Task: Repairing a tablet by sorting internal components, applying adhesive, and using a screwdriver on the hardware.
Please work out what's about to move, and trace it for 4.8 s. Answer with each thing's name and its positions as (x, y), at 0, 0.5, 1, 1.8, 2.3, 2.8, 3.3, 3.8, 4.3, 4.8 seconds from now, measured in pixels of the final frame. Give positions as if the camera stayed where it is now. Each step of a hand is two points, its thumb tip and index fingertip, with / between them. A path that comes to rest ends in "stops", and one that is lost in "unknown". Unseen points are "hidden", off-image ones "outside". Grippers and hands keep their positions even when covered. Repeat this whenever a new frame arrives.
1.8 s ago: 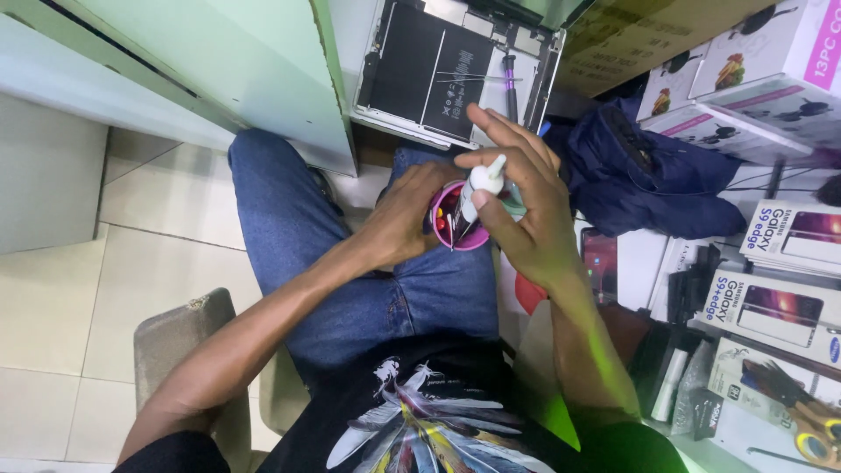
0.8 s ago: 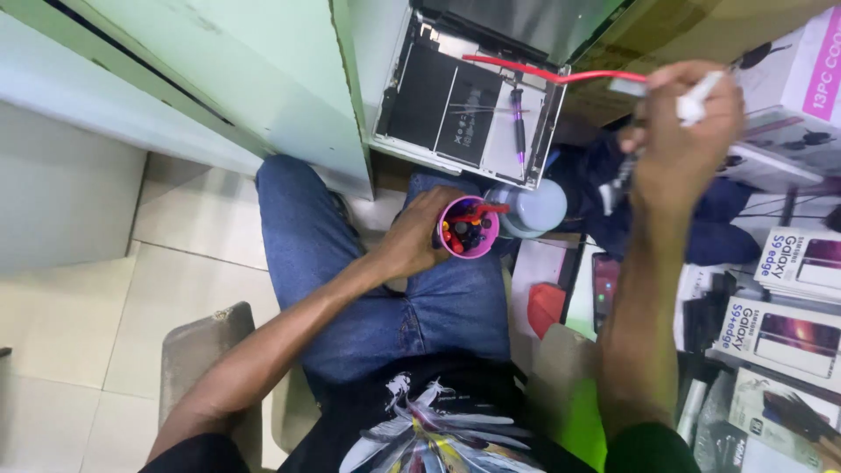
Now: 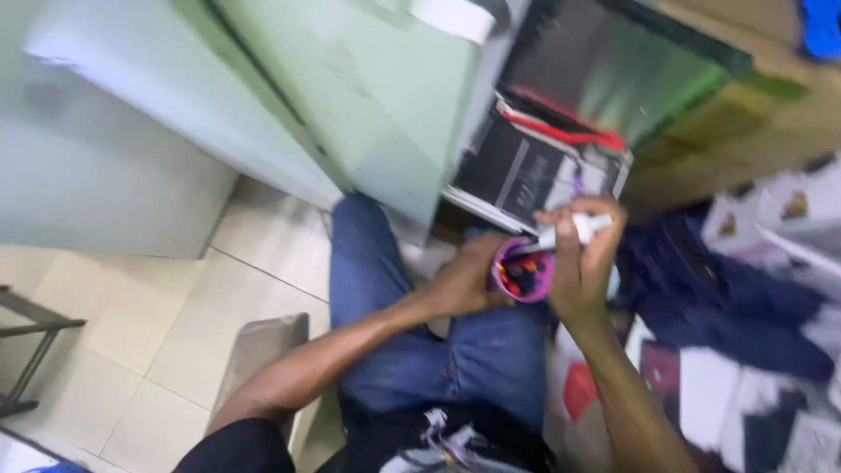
pink plastic tool cup: (523, 271) (499, 299) (518, 288) (515, 39) outside outside outside hidden hidden hidden
white glue bottle: (573, 230) (526, 251) (527, 244) hidden hidden hidden hidden hidden hidden hidden
metal tweezers: (554, 179) (554, 179) (554, 179) (554, 179) (554, 179) (554, 179) (554, 179) (554, 179) (554, 178) (503, 152)
left hand: (516, 297)/(520, 242) (503, 307)/(517, 264) (512, 314)/(538, 253) (448, 310)/(455, 279) (452, 308)/(458, 280) (452, 312)/(460, 290) (514, 418)/(583, 374) (531, 244)/(539, 245) (520, 228)/(528, 223) (504, 238)/(506, 236)
right hand: (559, 216)/(572, 210) (511, 263)/(516, 224) (514, 297)/(541, 230) unknown

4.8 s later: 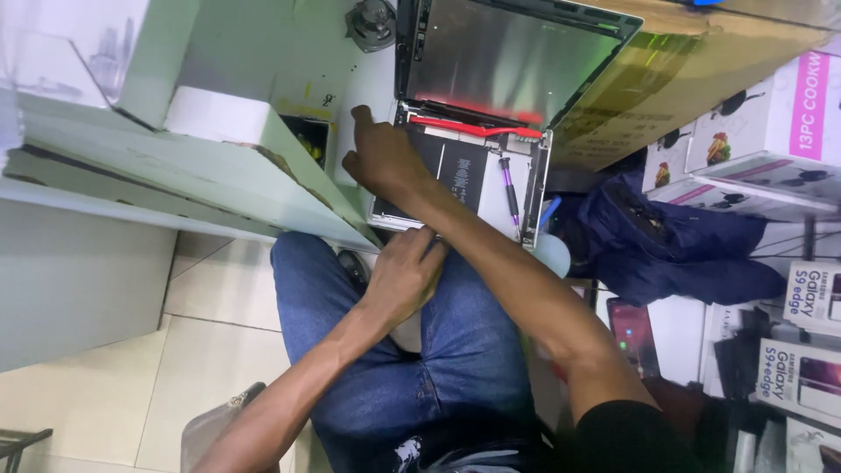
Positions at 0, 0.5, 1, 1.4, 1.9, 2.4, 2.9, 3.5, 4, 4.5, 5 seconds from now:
red toothbrush: (476, 130) (460, 126) (385, 148) (345, 141) (349, 151) stops
metal tweezers: (414, 167) (363, 153) stops
purple and black screwdriver: (510, 191) (510, 191) (510, 191) (510, 191) (510, 181) (547, 187) (576, 179) (521, 184) (519, 185) (519, 186) (519, 204)
left hand: (439, 255)/(440, 252) (440, 254)/(451, 241) (443, 254)/(453, 242) (440, 263)/(446, 253) (448, 254)/(455, 236) (442, 237)/(445, 212) (444, 234)/(452, 213) (441, 228)/(450, 208) (442, 225)/(452, 206) (440, 227)/(451, 206) (432, 227)/(438, 216)
right hand: (352, 156)/(356, 118) (503, 139)/(500, 127) (395, 195)/(403, 181) (346, 169)/(358, 161) (506, 194)/(516, 176) (526, 198)/(523, 184) (544, 173)/(555, 162) (520, 172)/(508, 157) (522, 172)/(508, 156) (521, 174)/(509, 159) (510, 194)/(497, 157)

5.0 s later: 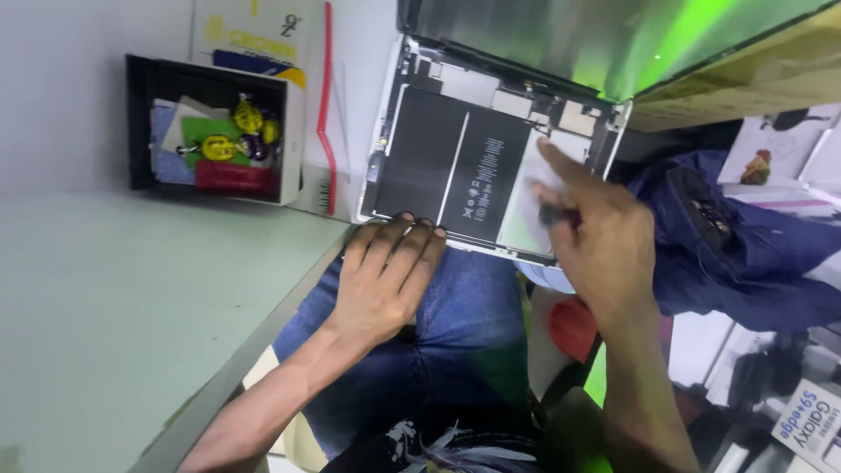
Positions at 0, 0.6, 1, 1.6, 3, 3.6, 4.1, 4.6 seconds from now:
purple and black screwdriver: (557, 214) (510, 235) (519, 236) (566, 207) (667, 203) (641, 210) (621, 211) (642, 207)
left hand: (434, 253)/(444, 233) (420, 247)/(450, 215) (426, 250)/(460, 218) (426, 246)/(461, 218) (434, 245)/(461, 215) (446, 248)/(464, 212) (449, 264)/(463, 228) (444, 271)/(462, 251)
right hand: (548, 204)/(541, 152) (511, 242)/(492, 164) (524, 242)/(500, 166) (576, 215)/(563, 143) (641, 181)/(640, 160) (608, 186)/(632, 157) (600, 196)/(601, 178) (602, 189)/(607, 162)

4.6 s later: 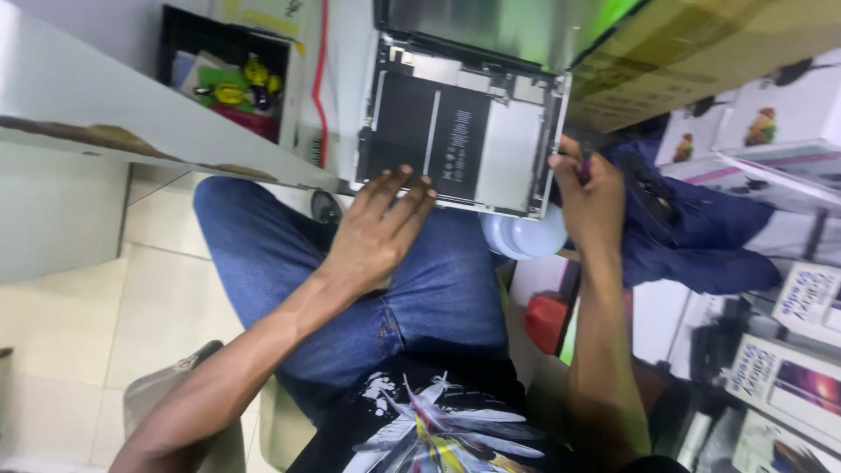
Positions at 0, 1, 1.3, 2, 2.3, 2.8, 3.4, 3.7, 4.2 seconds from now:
purple and black screwdriver: (585, 163) (604, 162) (611, 160) (609, 160) (608, 159) (607, 160) (566, 201) stops
left hand: (420, 213)/(435, 195) (417, 207)/(427, 192) (420, 196)/(418, 202) (418, 196)/(420, 198) (418, 196)/(421, 198) (419, 203)/(418, 205) (418, 202)/(420, 204) stops
right hand: (554, 154)/(556, 132) (575, 153)/(572, 136) (584, 148)/(579, 135) (585, 146)/(577, 137) (586, 146)/(579, 136) (579, 148)/(575, 136) (539, 201)/(535, 199) stops

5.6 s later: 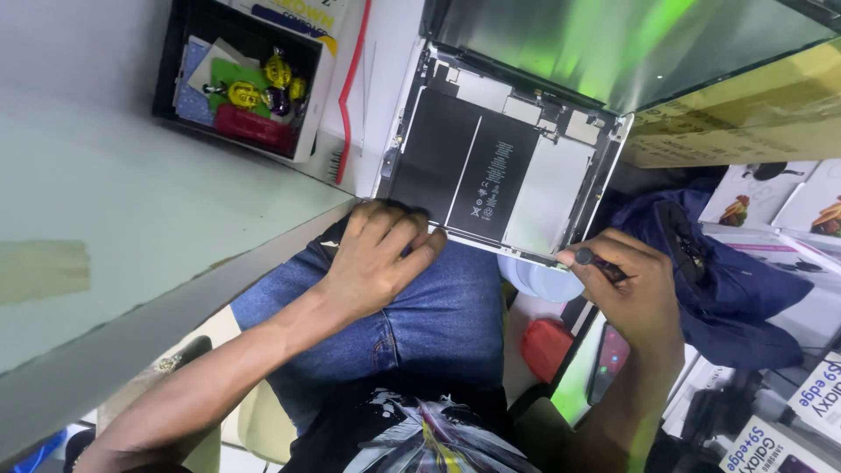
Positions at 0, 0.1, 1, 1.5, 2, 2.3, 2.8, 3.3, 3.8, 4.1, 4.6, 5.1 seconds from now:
purple and black screwdriver: (598, 263) (598, 263) (610, 243) (709, 131) (714, 120) (721, 122) (713, 108) (727, 111) (735, 110) (706, 129) stops
open tablet body with battery: (497, 160) (495, 161) (502, 161) (511, 176) (511, 176) (511, 176) (503, 164) (499, 158) (503, 155) (504, 161) stops
tablet display panel: (578, 39) (578, 39) (578, 39) (587, 32) (580, 56) (581, 54) (577, 27) (574, 15) (580, 15) (603, 15) (616, 20) (618, 22)
left hand: (432, 250)/(438, 242) (431, 250)/(441, 241) (444, 254)/(453, 241) (461, 149)/(418, 78) (439, 11)/(448, 7) (440, 12)/(447, 6) (449, 211)/(458, 188) (462, 228)/(455, 211) (466, 202)/(456, 193) (487, 142)/(448, 92) (482, 133)/(459, 99) (442, 93)/(433, 71)
right hand: (562, 254)/(559, 257) (562, 255)/(558, 259) (581, 233)/(576, 232) (673, 111)/(683, 96) (668, 90)/(679, 100) (677, 90)/(687, 99) (676, 75)/(679, 98) (684, 73)/(702, 83) (690, 71)/(699, 93) (671, 98)/(688, 96) (670, 103)/(669, 105) (679, 106)/(672, 118)

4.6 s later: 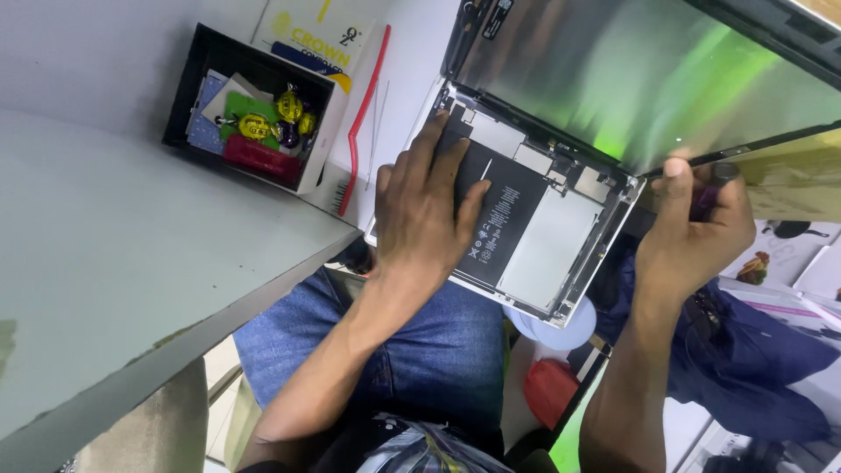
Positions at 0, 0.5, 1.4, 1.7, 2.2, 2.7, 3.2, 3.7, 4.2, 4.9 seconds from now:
tablet display panel: (624, 76) (626, 80) (624, 84) (625, 85) (623, 83) (624, 84) (623, 87) (622, 88) (620, 90) (616, 94)
left hand: (484, 178)/(463, 142) (444, 136)/(438, 115) (434, 86)/(435, 90) (431, 90)/(435, 94) (433, 91)/(440, 93) (440, 77)/(436, 92) (441, 74)/(437, 91) (442, 76)/(437, 89) (429, 79)/(433, 73) (513, 273)/(512, 224)
right hand: (681, 158)/(679, 160) (689, 163)/(682, 174) stops

